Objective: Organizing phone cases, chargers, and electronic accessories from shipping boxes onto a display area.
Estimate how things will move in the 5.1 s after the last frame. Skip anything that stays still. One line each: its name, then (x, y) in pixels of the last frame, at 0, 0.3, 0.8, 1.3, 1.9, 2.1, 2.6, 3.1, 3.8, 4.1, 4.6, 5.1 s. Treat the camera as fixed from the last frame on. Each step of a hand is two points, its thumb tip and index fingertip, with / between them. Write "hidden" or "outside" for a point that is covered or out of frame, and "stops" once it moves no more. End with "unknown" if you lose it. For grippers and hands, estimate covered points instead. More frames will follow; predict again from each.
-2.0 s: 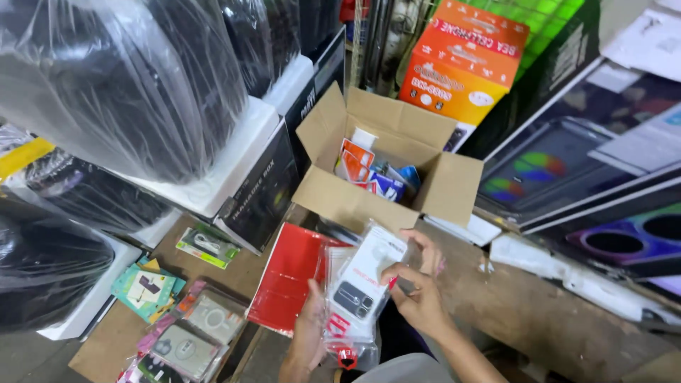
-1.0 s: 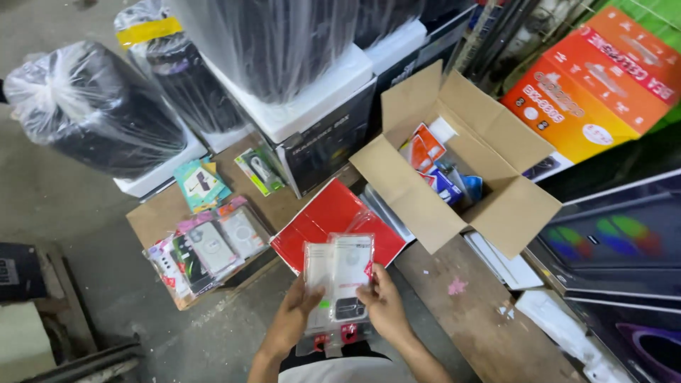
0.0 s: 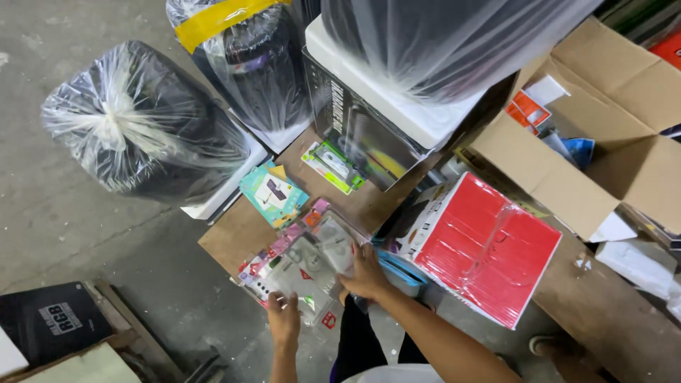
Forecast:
white packaged phone case with wide black camera panel: (338, 245) (325, 242) (328, 240) (342, 234) (344, 230) (345, 230) (343, 234) (339, 241) stops
clear packaged phone case with green sticker: (298, 289) (303, 281) (294, 295) (288, 286) (285, 275) (282, 272) (280, 278) (287, 280) stops
left hand: (295, 293)/(287, 293) (298, 286)/(292, 287) (289, 301)/(282, 298) (280, 293)/(266, 290) (290, 280)/(263, 282) (289, 281)/(266, 277) (313, 288)/(297, 282) (381, 303)/(368, 297) (571, 220)/(580, 211) (589, 180)/(599, 173) (590, 156)/(593, 154) (620, 150)/(626, 143)
right hand: (339, 282)/(354, 245) (326, 264)/(334, 232) (329, 270)/(337, 236) (331, 275)/(332, 243) (328, 271)/(333, 241) (330, 273)/(334, 241) (336, 277)/(337, 242) (415, 306)/(409, 285) (609, 241)/(604, 235) (637, 225)/(637, 217) (632, 162)/(630, 155) (528, 180)/(538, 170)

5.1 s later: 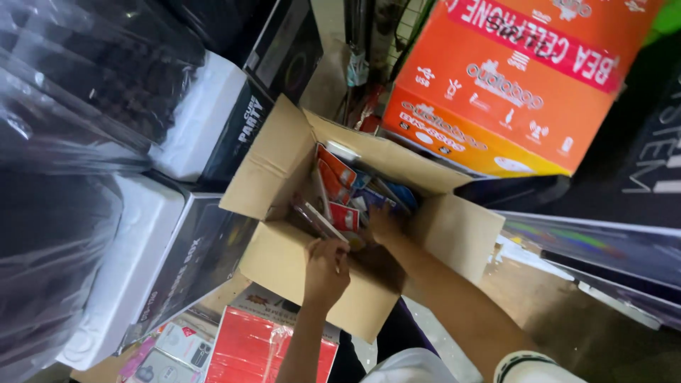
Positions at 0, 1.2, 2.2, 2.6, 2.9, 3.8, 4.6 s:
blue charger package: (372, 203) (365, 204) (365, 233) (365, 237) (355, 284) outside outside
left hand: (344, 256)/(346, 249) (352, 254)/(354, 241) (348, 244)/(332, 212) (340, 249)/(317, 219) (327, 275)/(315, 256) outside outside
right hand: (356, 229)/(371, 211) (365, 225)/(379, 192) (370, 240)/(363, 230) (378, 232)/(369, 220) (363, 257)/(357, 252) outside outside

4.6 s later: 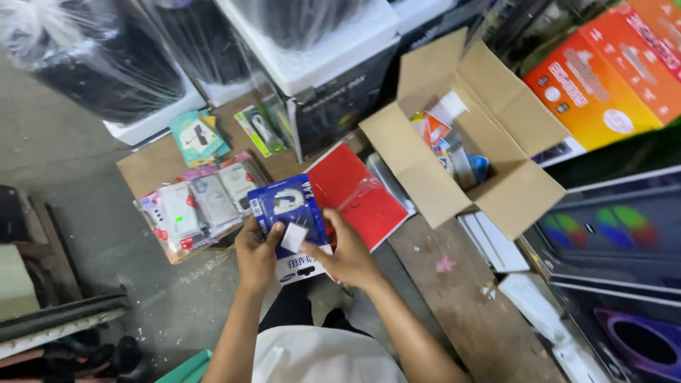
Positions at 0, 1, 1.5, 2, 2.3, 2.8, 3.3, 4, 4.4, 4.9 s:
blue charger package: (291, 229) (246, 134) (253, 136) (244, 131) (247, 136) stops
left hand: (281, 224)/(278, 211) (233, 167)/(234, 159) (255, 159)/(253, 149) (253, 162)/(249, 152) (233, 174)/(234, 170) (277, 169)/(280, 166) (355, 228)/(359, 227) (375, 203)/(383, 200) (453, 171)/(464, 155) (455, 170)/(466, 163)
right hand: (305, 245)/(318, 210) (261, 154)/(264, 140) (262, 153)/(271, 135) (247, 156)/(263, 135) (240, 167)/(252, 150) (309, 175)/(312, 165) (407, 222)/(411, 216) (452, 181)/(451, 175) (425, 181)/(426, 177) (408, 179)/(416, 167)

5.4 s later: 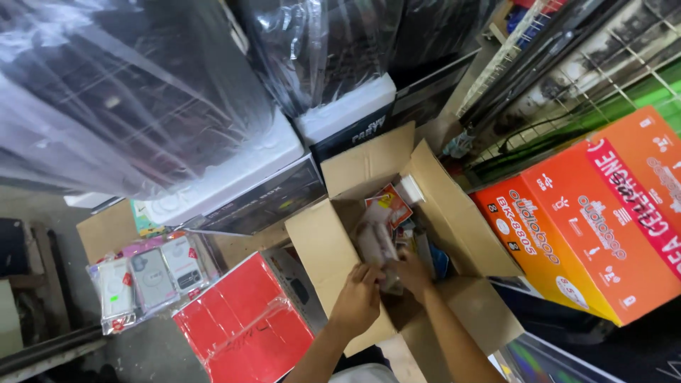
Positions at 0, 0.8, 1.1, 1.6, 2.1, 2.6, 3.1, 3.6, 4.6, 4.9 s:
packaged phone case with dark ring: (375, 245) (358, 285) (314, 294) (265, 335) (187, 356) (170, 373) outside (186, 380) (143, 312) (142, 313)
packaged phone case with white ring: hidden (390, 272) (344, 255) (313, 287) (261, 335) outside (264, 382) (275, 362) (202, 272) (202, 269)
left hand: (373, 292)/(382, 278) (348, 312)/(354, 272) (330, 302)/(324, 281) (259, 333)/(262, 307) (163, 367)/(173, 346) (146, 382)/(156, 361) outside outside/(168, 370) (125, 324)/(126, 313) (122, 320)/(124, 311)
right hand: (388, 262)/(389, 260) (395, 280)/(382, 268) (348, 290)/(348, 266) (305, 307)/(307, 299) (237, 345)/(232, 340) outside outside (256, 369)/(255, 354) (193, 273)/(195, 261) (191, 272)/(196, 256)

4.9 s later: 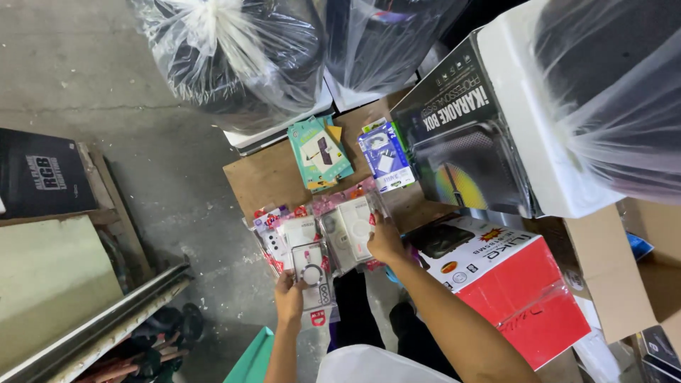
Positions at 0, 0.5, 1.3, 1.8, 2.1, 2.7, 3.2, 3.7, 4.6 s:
packaged phone case with dark ring: (312, 276) (327, 249) (329, 240) (337, 248) stops
packaged phone case with white ring: (359, 228) (363, 222) (368, 220) (373, 229) stops
left hand: (303, 284)/(300, 275) (320, 256)/(314, 250) (345, 251)/(336, 238) (463, 315)/(461, 303) (518, 338)/(522, 330) (519, 323)/(524, 319) (582, 333)/(593, 329) (672, 271)/(675, 260) (637, 258)/(628, 236)
right hand: (373, 233)/(374, 214) (362, 249)/(376, 213) (371, 244)/(378, 217) (524, 317)/(520, 310) (603, 316)/(605, 309) (606, 280)/(642, 263) (627, 283)/(650, 275) (605, 259)/(598, 250) (581, 236)/(575, 231)

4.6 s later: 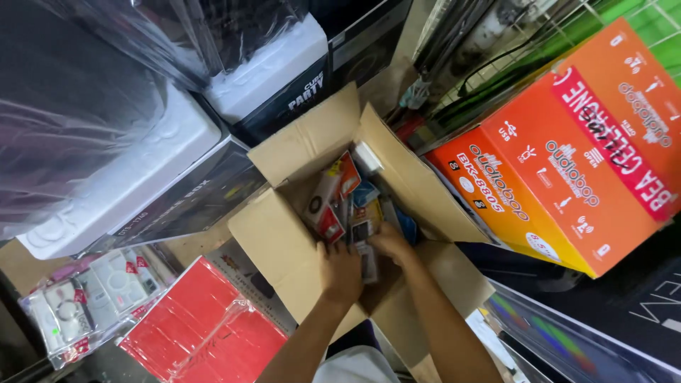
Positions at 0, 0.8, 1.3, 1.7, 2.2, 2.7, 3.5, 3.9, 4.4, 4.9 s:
packaged phone case with black camera and phone picture: (364, 251) (355, 263) (353, 281) (356, 278) (358, 267) (330, 268) (191, 346) outside outside (102, 376)
yellow charger package: hidden (376, 225) (378, 215) (379, 216) (381, 218) (382, 237) (205, 325) (131, 342) (123, 353) (96, 339)
left hand: (354, 268)/(349, 245) (353, 258)/(352, 246) (344, 276)/(339, 261) (349, 272)/(346, 261) (357, 266)/(352, 252) (327, 266)/(329, 255) (179, 322)/(175, 311) (105, 378)/(93, 358) outside/(80, 372) (97, 358)/(97, 344)
right hand: (368, 241)/(373, 235) (395, 229)/(390, 232) (375, 238)/(377, 231) (377, 238)/(383, 227) (361, 227)/(370, 215) (352, 243)/(373, 232) (218, 362)/(243, 331) (153, 342)/(166, 321) (143, 367)/(150, 344) (103, 377)/(126, 326)

